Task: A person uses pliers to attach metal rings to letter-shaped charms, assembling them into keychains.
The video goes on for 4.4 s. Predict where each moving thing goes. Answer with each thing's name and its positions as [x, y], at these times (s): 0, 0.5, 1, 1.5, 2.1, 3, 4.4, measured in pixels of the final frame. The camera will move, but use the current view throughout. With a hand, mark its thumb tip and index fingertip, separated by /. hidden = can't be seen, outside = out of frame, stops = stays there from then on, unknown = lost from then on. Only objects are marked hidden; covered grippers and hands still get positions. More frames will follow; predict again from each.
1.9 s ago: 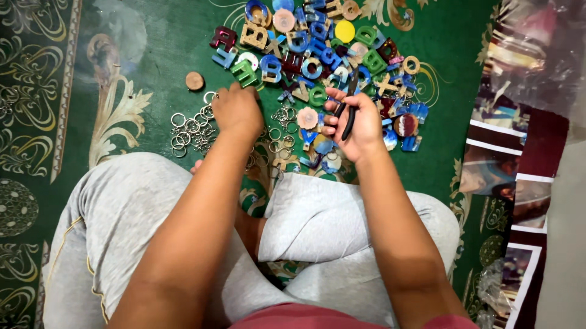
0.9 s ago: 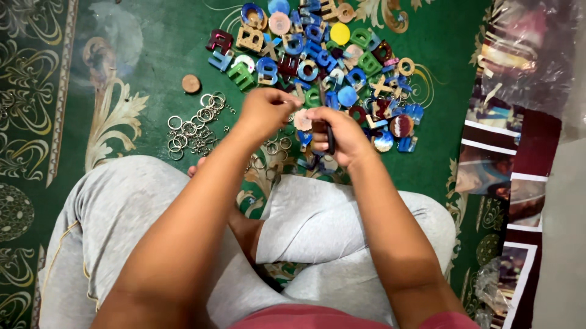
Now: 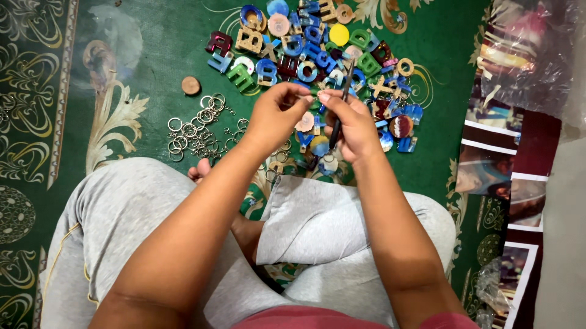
black-handled pliers: [342, 102] [343, 101] [338, 96] [324, 110] [325, 114] [322, 122] [313, 117]
metal key ring with chain: [315, 96] [317, 97] [311, 84] [307, 73] [308, 77] [302, 84] [293, 91]
left hand: [308, 102]/[309, 94] [315, 96]/[314, 91] [308, 82]/[312, 83] [303, 71]/[306, 72] [304, 74]/[308, 76] [298, 83]/[299, 103] [288, 85]/[294, 99]
right hand: [321, 97]/[322, 96] [315, 101]/[318, 93] [341, 114]/[325, 91] [327, 124]/[312, 105] [320, 134]/[309, 117] [319, 131]/[304, 120] [313, 134]/[301, 120]

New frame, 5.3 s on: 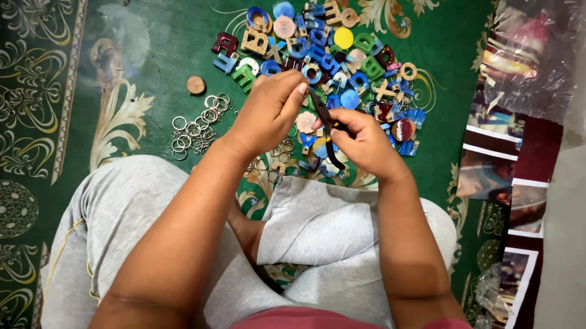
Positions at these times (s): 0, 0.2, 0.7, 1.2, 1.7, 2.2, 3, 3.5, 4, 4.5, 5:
black-handled pliers: [326, 121] [326, 121] [325, 126] [327, 126] [327, 124] [340, 116] [339, 116] [345, 129] [347, 127] [349, 129] [336, 117]
blue resin letter charm: [271, 69] [271, 69] [271, 69] [271, 69] [271, 69] [271, 73] [268, 112] [310, 98] [314, 108] [314, 109] [315, 102]
metal key ring with chain: [306, 86] [308, 87] [307, 86] [309, 89] [310, 91] hidden hidden [326, 104] [328, 103] [331, 101] [320, 91]
left hand: [303, 85]/[303, 103] [304, 88]/[303, 104] [303, 88]/[301, 105] [306, 91]/[302, 108] [303, 93]/[309, 107] [271, 97]/[275, 76] [258, 113]/[255, 105] [301, 118]/[312, 86] [303, 126]/[320, 92] [302, 126]/[320, 92] [317, 94]/[320, 82]
right hand: [332, 130]/[312, 121] [332, 132]/[314, 124] [318, 148]/[311, 129] [322, 147]/[319, 139] [320, 145]/[316, 138] [330, 134]/[327, 125] [330, 137]/[327, 128] [341, 148]/[332, 140] [344, 148]/[334, 140] [345, 146]/[336, 138] [333, 137]/[323, 129]

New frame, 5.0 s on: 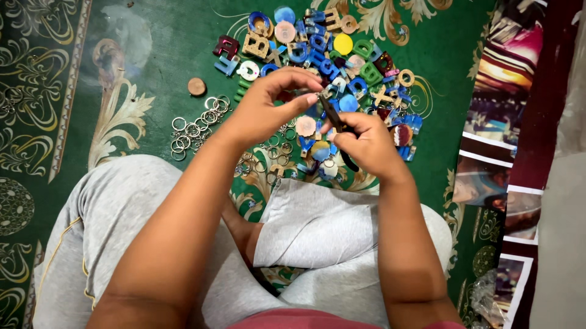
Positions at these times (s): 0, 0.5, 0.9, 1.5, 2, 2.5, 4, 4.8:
black-handled pliers: [335, 122] [332, 122] [327, 124] [343, 115] [350, 110] [350, 108] [328, 128] [325, 124]
blue resin letter charm: [314, 106] [310, 110] [308, 111] [314, 120] [321, 119] [320, 121] [313, 121] [310, 117]
metal key ring with chain: [320, 95] [314, 96] [308, 98] [317, 110] [324, 107] [323, 108] [318, 100] [317, 92]
left hand: [316, 98]/[319, 87] [310, 96]/[309, 91] [306, 97]/[308, 99] [314, 107]/[310, 109] [320, 108]/[317, 105] [320, 107]/[321, 106] [317, 100]/[321, 108] [314, 97]/[321, 101]
right hand: [331, 140]/[322, 132] [328, 142]/[320, 134] [324, 141]/[318, 134] [319, 118]/[323, 108] [326, 112]/[328, 108] [323, 115]/[325, 108] [318, 144]/[328, 144] [326, 132]/[322, 127]

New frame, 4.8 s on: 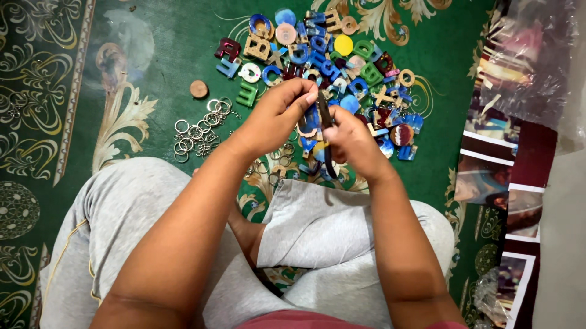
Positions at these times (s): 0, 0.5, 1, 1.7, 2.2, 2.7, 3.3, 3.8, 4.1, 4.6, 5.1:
black-handled pliers: [326, 124] [327, 127] [329, 126] [328, 123] [324, 126] [335, 128] [335, 136] [347, 113] stops
blue resin letter charm: [311, 118] [312, 118] [312, 118] [301, 96] [298, 98] hidden hidden hidden hidden [311, 122] [316, 124]
metal key ring with chain: [318, 92] [318, 94] [320, 94] [318, 92] [315, 92] [313, 103] [308, 118] [317, 110] [321, 109] [323, 122] [329, 123]
left hand: [315, 97]/[321, 102] [315, 96]/[324, 100] [314, 96]/[322, 99] [313, 96]/[316, 90] [309, 94]/[316, 90] [313, 100]/[321, 97] [318, 106]/[322, 105] [318, 104]/[323, 101] [324, 106]/[328, 103] [327, 133]/[324, 114] [330, 127]/[332, 118]
right hand: [327, 132]/[323, 127] [333, 144]/[320, 125] [320, 138]/[318, 126] [321, 135]/[320, 124] [318, 138]/[315, 128] [338, 146]/[327, 125] [322, 151]/[325, 139] [323, 120]/[326, 111] [322, 117]/[325, 108] [330, 123]/[331, 118] [334, 121]/[338, 127]

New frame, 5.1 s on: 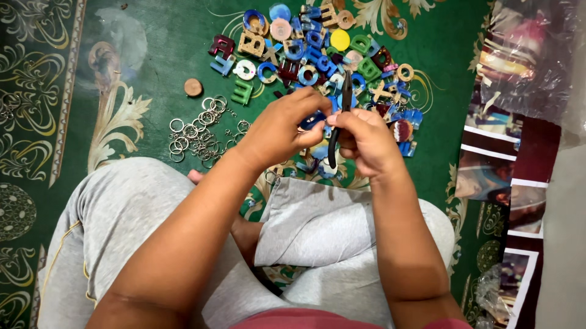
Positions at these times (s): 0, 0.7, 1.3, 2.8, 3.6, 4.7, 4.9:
black-handled pliers: [344, 107] [346, 104] [319, 124] [318, 128] [337, 136] [316, 148] [315, 143]
metal key ring with chain: [325, 120] [319, 102] [311, 97] [312, 101] [307, 109] [297, 117] [294, 111]
left hand: [326, 124]/[328, 115] [315, 102]/[323, 94] [306, 99]/[315, 90] [307, 101]/[317, 93] [309, 100]/[320, 96] [291, 116]/[299, 119] [290, 110]/[299, 112]
right hand: [331, 118]/[335, 124] [342, 116]/[331, 108] [317, 145]/[317, 124] [302, 142]/[306, 128] [348, 165]/[339, 152] [318, 174]/[323, 164] [317, 151]/[317, 159]

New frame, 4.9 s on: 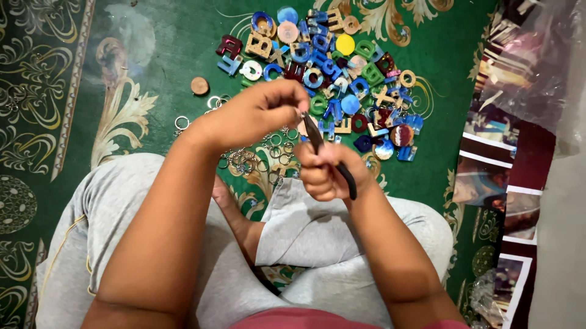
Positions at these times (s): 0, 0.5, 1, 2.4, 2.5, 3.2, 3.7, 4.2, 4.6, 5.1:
black-handled pliers: [320, 146] [312, 120] [325, 114] [418, 121] [404, 115] [335, 105] [337, 109] [350, 107] [359, 101] [362, 101]
left hand: [297, 112]/[306, 115] [303, 103]/[302, 105] [323, 93]/[322, 110] [243, 104]/[242, 103] [256, 101]/[255, 100] [306, 92]/[304, 98] [306, 91]/[305, 96] [311, 98]/[309, 104] [308, 96]/[309, 103] [312, 109]/[305, 96]
right hand: [322, 154]/[321, 161] [292, 133]/[302, 124] [316, 127]/[318, 122] [410, 113]/[416, 113] [386, 115]/[392, 115] [313, 116]/[326, 109] [312, 115]/[327, 111] [325, 110]/[338, 109] [336, 103]/[352, 101] [338, 103]/[355, 100]

